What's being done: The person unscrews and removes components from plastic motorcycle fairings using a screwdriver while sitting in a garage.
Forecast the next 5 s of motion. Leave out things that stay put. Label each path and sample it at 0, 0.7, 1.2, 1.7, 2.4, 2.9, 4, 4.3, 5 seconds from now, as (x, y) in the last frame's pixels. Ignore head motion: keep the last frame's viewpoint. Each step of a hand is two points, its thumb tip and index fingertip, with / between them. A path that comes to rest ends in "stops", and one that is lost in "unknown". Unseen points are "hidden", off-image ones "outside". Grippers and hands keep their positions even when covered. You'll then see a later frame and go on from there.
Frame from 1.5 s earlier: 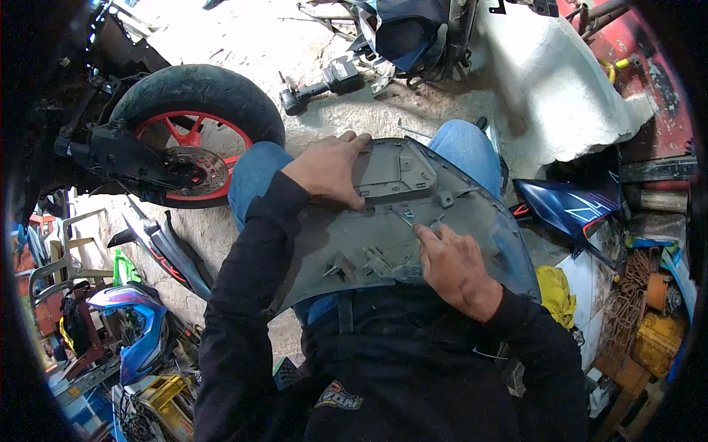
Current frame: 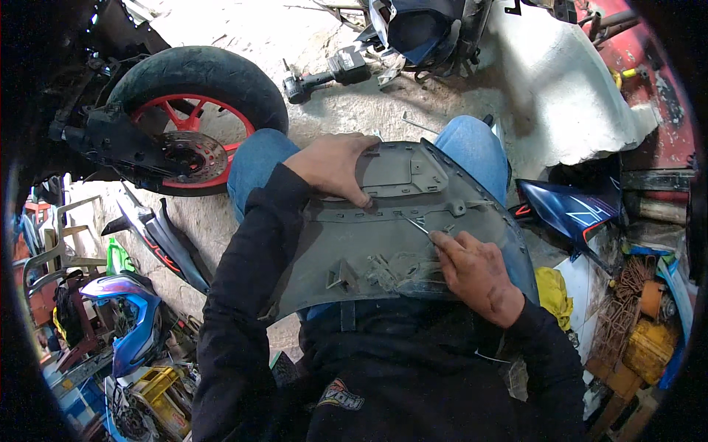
green-handled screwdriver: (431, 236) (427, 234) (415, 245) (392, 249) (392, 237) (399, 232) (402, 239) (434, 251) (428, 243)
left hand: (362, 198)/(371, 138) (361, 200)/(372, 142) (364, 204)/(374, 145) (363, 204)/(373, 146) (368, 204)/(374, 145) (367, 197)/(372, 152) (366, 204)/(371, 161) stops
right hand: (440, 254)/(436, 236) (436, 251)/(432, 234) (429, 270)/(420, 243) (407, 280)/(394, 248) (396, 250)/(398, 236) (403, 241)/(405, 232) (409, 246)/(408, 232) (442, 266)/(438, 252) (436, 257)/(434, 248)

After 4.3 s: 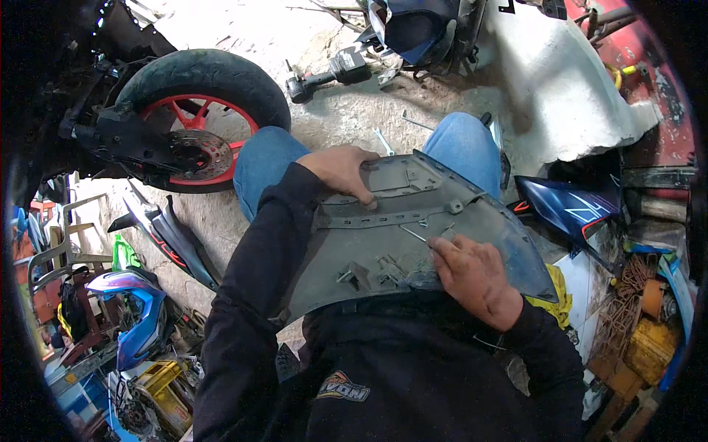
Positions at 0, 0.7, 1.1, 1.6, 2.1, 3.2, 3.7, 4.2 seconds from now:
green-handled screwdriver: (429, 243) (424, 236) (470, 222) (510, 180) (518, 122) (527, 145) (503, 151) (520, 139)
small black fairing panel with red stripes: (387, 188) (387, 188) (386, 172) (392, 113) (425, 114) (500, 126) (490, 127) (490, 114)
left hand: (366, 204)/(372, 159) (366, 204)/(372, 157) (367, 191)/(373, 141) (365, 143)/(364, 65) (411, 145)/(423, 65) (374, 105)/(374, 104) (375, 117)/(370, 114) (374, 182)/(387, 164)
right hand: (437, 258)/(434, 245) (432, 249)/(430, 241) (479, 233)/(476, 219) (515, 194)/(514, 178) (503, 141)/(498, 129) (522, 145)/(530, 138) (508, 160)/(506, 147) (518, 146)/(523, 134)

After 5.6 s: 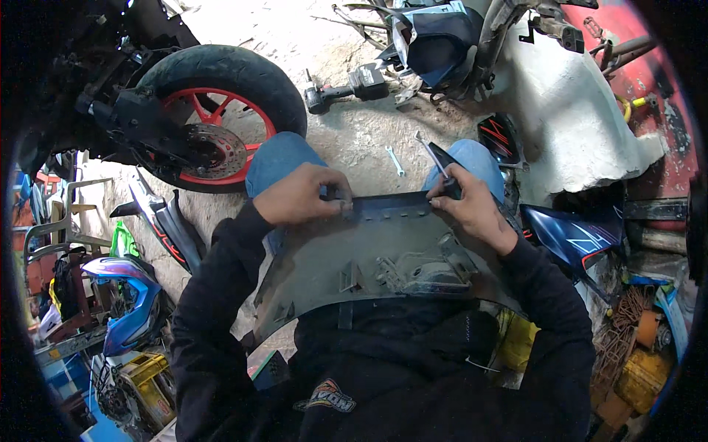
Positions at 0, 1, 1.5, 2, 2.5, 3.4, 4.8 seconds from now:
green-handled screwdriver: (439, 164) (465, 161) (471, 185) (464, 194) (465, 204) (462, 212) (452, 210)
left hand: (342, 210)/(343, 200) (302, 221)/(304, 210) (305, 228)/(311, 218) (308, 230)/(316, 219) (310, 229)/(315, 216) (308, 233)/(313, 216) (304, 233)/(307, 217)
right hand: (436, 201)/(440, 189) (456, 191)/(458, 179) (470, 206)/(473, 192) (464, 208)/(466, 198) (464, 211)/(467, 201) (470, 218)/(466, 206) (457, 214)/(460, 203)

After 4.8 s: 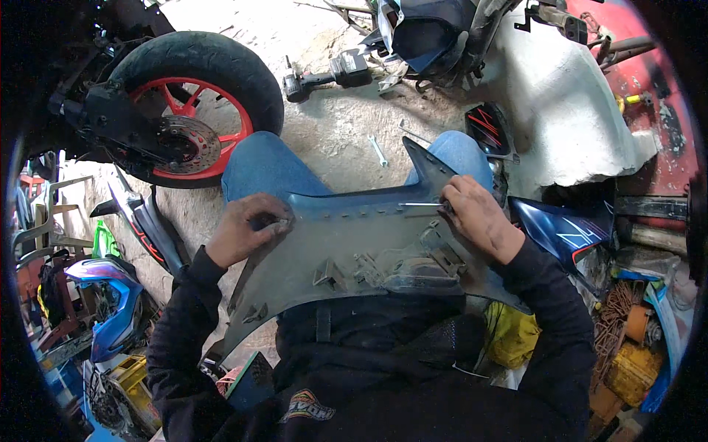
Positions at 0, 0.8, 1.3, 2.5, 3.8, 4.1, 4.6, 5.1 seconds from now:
green-handled screwdriver: (440, 204) (444, 203) (444, 201) (455, 193) (474, 185) (469, 173) (465, 172) (460, 167)
large grey and blue plastic fairing: (367, 245) (373, 244) (371, 244) (378, 239) (413, 238) (415, 239) (411, 239) (403, 241)
left hand: (281, 229)/(284, 213) (281, 229)/(290, 212) (277, 225)/(289, 205) (277, 225)/(290, 216) (436, 200)/(445, 193) (448, 193)/(448, 183) (446, 193)/(449, 182) (442, 195)/(445, 184)
right hand: (445, 209)/(448, 197) (453, 206)/(452, 195) (448, 205)/(451, 191) (455, 200)/(455, 182) (487, 185)/(474, 178) (461, 158)/(455, 145) (468, 159)/(466, 146) (466, 165)/(460, 147)

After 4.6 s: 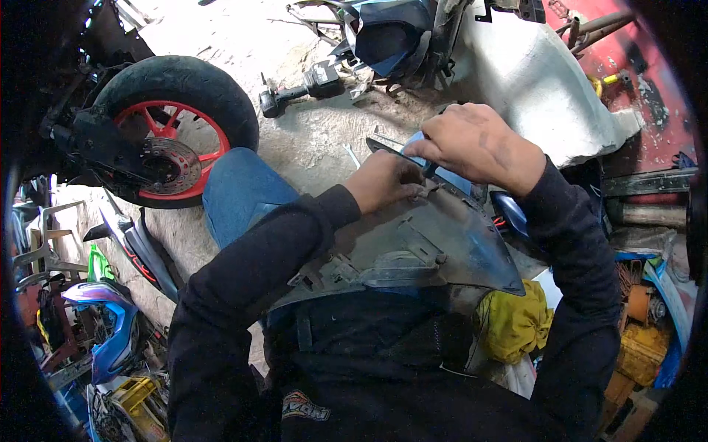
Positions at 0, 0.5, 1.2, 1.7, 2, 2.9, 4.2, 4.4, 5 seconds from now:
green-handled screwdriver: (430, 167) (423, 163) (419, 159) (318, 201) (301, 202) (290, 203) (291, 210) (297, 197) (306, 191)
large grey and blue plastic fairing: (387, 241) (379, 243) (354, 243) (338, 238) (322, 231) (317, 225) (315, 225) (308, 221) (322, 218)
left hand: (418, 192)/(421, 180) (413, 194)/(417, 183) (334, 220)/(351, 197) (337, 195)/(341, 175) (334, 177)/(334, 166) (284, 177)/(291, 155) (308, 149)/(302, 143) (306, 147)/(301, 141) (294, 142)/(294, 134)
right hand: (431, 154)/(429, 142) (429, 160)/(421, 142) (422, 164)/(417, 131) (326, 180)/(305, 145) (311, 186)/(285, 149) (284, 194)/(267, 159) (260, 186)/(264, 187) (283, 169)/(270, 163) (291, 170)/(275, 149)

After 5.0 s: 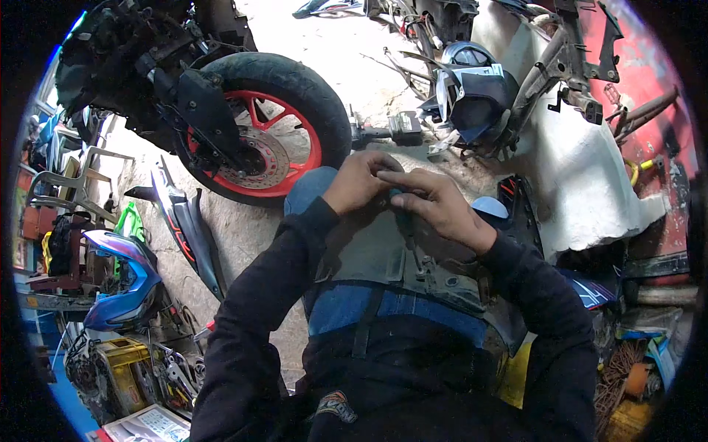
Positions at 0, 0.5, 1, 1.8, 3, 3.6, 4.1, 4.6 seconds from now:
green-handled screwdriver: (405, 224) (403, 241) (401, 242) (402, 243) (490, 218) (505, 232) (492, 228) (482, 227)
large grey and blue plastic fairing: (405, 250) (406, 267) (403, 269) (407, 269) (444, 260) (446, 272) (443, 270) (440, 269)
left hand: (394, 180)/(394, 173) (376, 185)/(378, 176) (377, 233)/(380, 186) (416, 267)/(390, 214) (430, 284)/(441, 254) (423, 313)/(437, 276) stops
right hand: (398, 203)/(386, 182) (392, 228)/(378, 203) (391, 216)/(377, 206) (396, 231)/(377, 206) (499, 203)/(484, 175) (513, 221)/(500, 190) (491, 221)/(477, 191) (484, 220)/(466, 190)

